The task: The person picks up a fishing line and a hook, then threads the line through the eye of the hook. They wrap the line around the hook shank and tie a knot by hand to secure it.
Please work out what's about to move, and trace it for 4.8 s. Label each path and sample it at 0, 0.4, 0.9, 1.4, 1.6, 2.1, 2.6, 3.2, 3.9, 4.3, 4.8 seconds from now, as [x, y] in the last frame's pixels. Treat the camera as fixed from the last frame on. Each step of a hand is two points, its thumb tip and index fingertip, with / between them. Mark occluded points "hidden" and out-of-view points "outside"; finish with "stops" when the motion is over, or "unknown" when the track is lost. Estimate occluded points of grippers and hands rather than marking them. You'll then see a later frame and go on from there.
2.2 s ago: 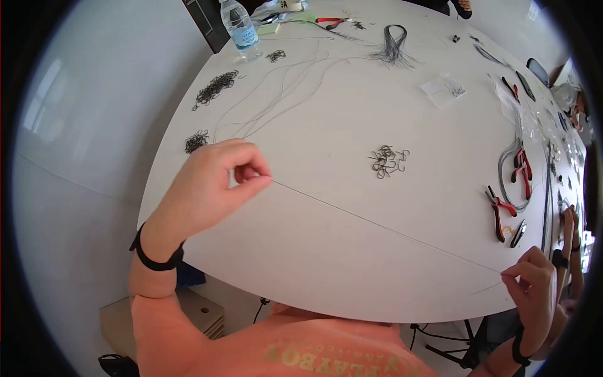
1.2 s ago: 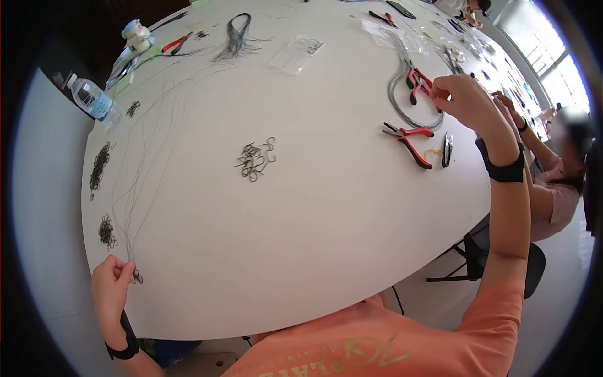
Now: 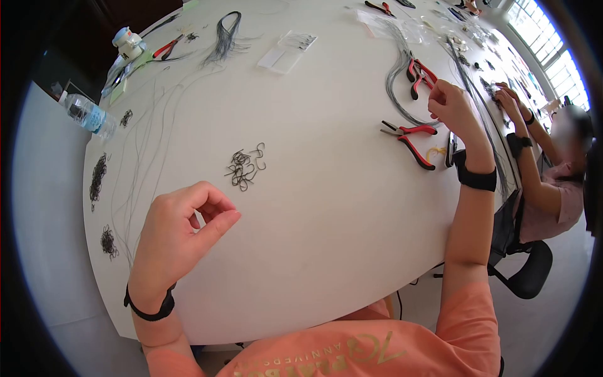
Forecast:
thin gray fishing line: hidden [394, 86] [314, 200] [259, 210] [248, 240] [261, 263] [274, 294] [247, 315] [232, 316] [229, 321] [222, 325]
left hand: [232, 215]/[223, 213] [214, 212]/[209, 211] [274, 257]/[292, 251] [255, 230]/[260, 236] [229, 215]/[238, 226] [248, 228]/[252, 237] [276, 278]/[266, 278] [262, 286]/[240, 246] [255, 234]/[252, 216] [257, 235]/[260, 220] [253, 230]/[274, 216]
right hand: [427, 104]/[432, 105] [421, 114]/[423, 113] [327, 247]/[327, 252] [320, 296]/[318, 294] [326, 297]/[329, 293] [315, 288]/[315, 277] [342, 188]/[313, 201] [323, 252]/[299, 246] [304, 226]/[305, 222] [292, 223]/[290, 215] [278, 228]/[286, 230]

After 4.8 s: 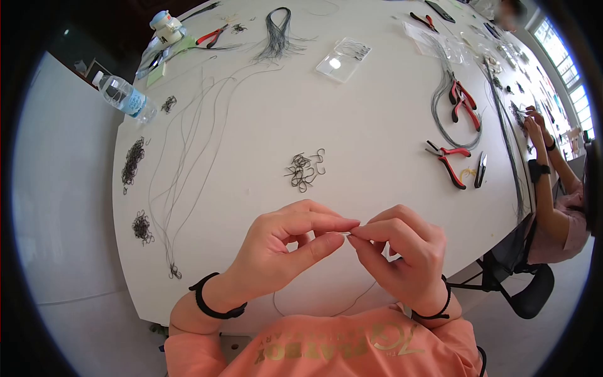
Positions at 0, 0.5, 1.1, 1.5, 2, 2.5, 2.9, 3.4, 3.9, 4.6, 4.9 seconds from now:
thin gray fishing line: [297, 317] [299, 312] [300, 311] [291, 313] [289, 308] [305, 302] [291, 302] [289, 305] stops
dark metal fishing hook: [321, 153] [321, 153] [321, 153] [321, 153] [317, 155] [359, 127] [319, 148] [307, 147] [316, 140] [307, 149] [311, 149]
left hand: [332, 234]/[351, 223] [332, 232]/[344, 223] [332, 240]/[340, 228] [278, 201]/[286, 194] [281, 191]/[287, 185] [308, 153]/[312, 145] [299, 155]/[303, 149] [297, 157]/[301, 152] [292, 151]/[297, 144] [295, 149]/[302, 139] [304, 158]/[312, 145]
right hand: [352, 234]/[363, 237] [356, 234]/[370, 231] [361, 238]/[371, 239] [334, 152]/[337, 151] [326, 145]/[329, 145] [368, 131]/[365, 120] [337, 146]/[331, 141] [325, 150]/[323, 146] [337, 139]/[342, 136] [318, 153]/[322, 149] [324, 152]/[326, 149]

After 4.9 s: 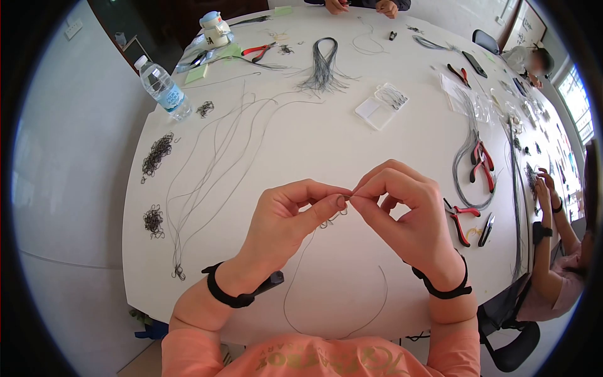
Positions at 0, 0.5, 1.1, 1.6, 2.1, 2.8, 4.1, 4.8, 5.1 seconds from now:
thin gray fishing line: [300, 332] [304, 330] [305, 330] [304, 328] [307, 329] [307, 328] [308, 325] [310, 330] [314, 337]
dark metal fishing hook: [348, 197] [347, 195] [346, 197] [347, 197] [348, 198] [346, 198] [347, 198] [349, 200] [353, 208]
left hand: [339, 203]/[347, 192] [330, 196]/[343, 195] [336, 201]/[336, 200] [335, 202]/[336, 199] [332, 196]/[340, 197] [336, 204]/[335, 200] [337, 202]/[335, 203] [334, 200]/[333, 198] [335, 210]/[336, 209]
right hand: [359, 202]/[361, 200] [358, 204]/[368, 206] [358, 206]/[366, 202] [365, 207]/[374, 206] [360, 207]/[370, 210] [359, 208]/[369, 204] [358, 209]/[368, 210] [373, 217]/[386, 205] [365, 221]/[376, 214]

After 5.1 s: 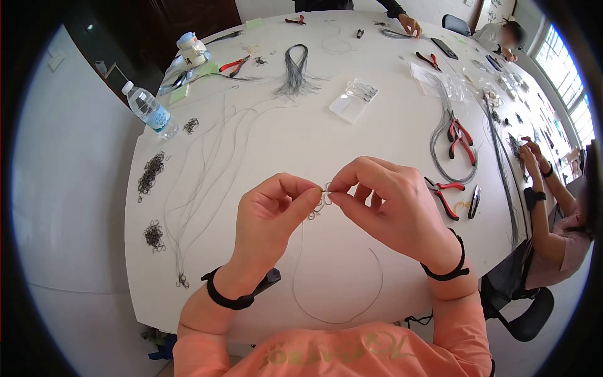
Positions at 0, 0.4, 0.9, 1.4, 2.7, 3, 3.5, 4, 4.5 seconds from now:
thin gray fishing line: [310, 316] [315, 317] [320, 318] [323, 330] [337, 273] [341, 272] [342, 277] [344, 278] [347, 279]
dark metal fishing hook: [327, 189] [331, 193] [340, 212] [347, 217] [351, 226] [353, 231] [356, 237] [357, 241] [360, 243]
left hand: [313, 194]/[313, 193] [319, 201]/[320, 200] [330, 214]/[329, 210] [338, 220]/[336, 219] [342, 229]/[339, 226] [344, 233]/[342, 229] [343, 242]/[346, 236] [344, 245]/[347, 239] [343, 247]/[348, 242]
right hand: [340, 199]/[348, 191] [356, 196]/[362, 200] [386, 272]/[397, 257] [391, 263]/[397, 263] [378, 225]/[379, 218] [372, 230]/[376, 226] [374, 236]/[379, 233] [374, 242]/[379, 236] [373, 244]/[380, 239]

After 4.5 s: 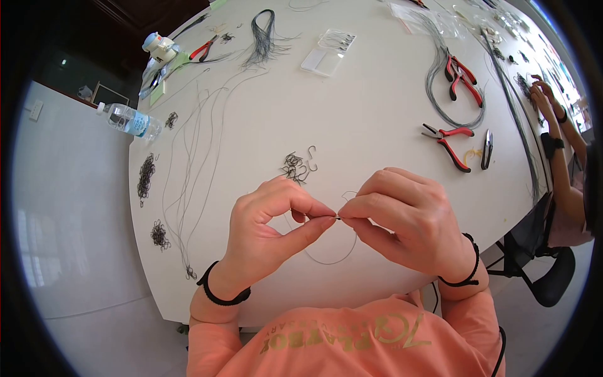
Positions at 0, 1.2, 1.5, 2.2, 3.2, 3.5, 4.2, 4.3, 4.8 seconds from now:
thin gray fishing line: [324, 263] [322, 268] [322, 269] [324, 273] [331, 263] [333, 262] [342, 238] [345, 238] [330, 242]
dark metal fishing hook: [337, 218] [331, 221] [332, 219] [318, 200] [319, 202] [314, 199] [338, 217] [340, 222] [323, 212]
left hand: [321, 223]/[323, 219] [321, 225]/[321, 217] [321, 224]/[318, 222] [308, 203]/[305, 203] [308, 207]/[303, 208] [299, 207]/[294, 207] [320, 215]/[317, 218] [321, 220]/[318, 222] [312, 217]/[304, 219]
right hand: [353, 219]/[357, 213] [356, 229]/[356, 224] [354, 231]/[355, 221] [356, 224]/[375, 223] [332, 214]/[333, 215] [330, 218]/[333, 219] [350, 210]/[349, 207] [350, 202]/[349, 199] [331, 212]/[334, 210]

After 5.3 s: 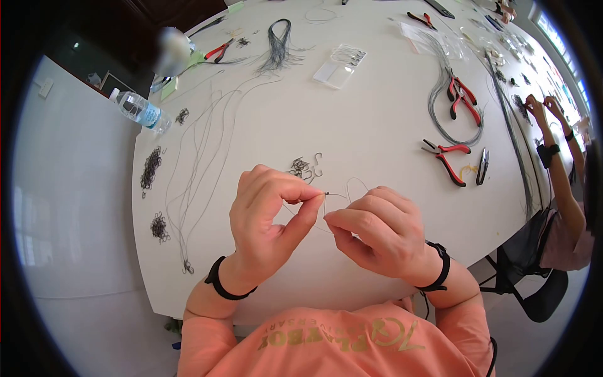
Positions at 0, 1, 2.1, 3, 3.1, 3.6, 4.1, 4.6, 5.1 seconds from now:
thin gray fishing line: [322, 230] [351, 236] [347, 221] [322, 234] [321, 231] [344, 222] [349, 230] [323, 237] [329, 226]
dark metal fishing hook: [326, 193] [341, 215] [341, 206] [330, 203] [329, 200] [341, 207] [344, 218] [334, 203] [337, 202]
left hand: [313, 197]/[309, 200] [331, 217]/[326, 216] [326, 204]/[326, 206] [323, 208]/[317, 206] [320, 202]/[316, 202] [327, 205]/[329, 205] [334, 221]/[332, 218] [325, 206]/[322, 202] [324, 202]/[326, 201]
right hand: [337, 220]/[335, 220] [346, 198]/[350, 197] [355, 202]/[358, 199] [338, 215]/[340, 218] [336, 218]/[337, 222] [358, 206]/[357, 203] [354, 193]/[358, 192] [339, 214]/[340, 215] [350, 216]/[345, 214]

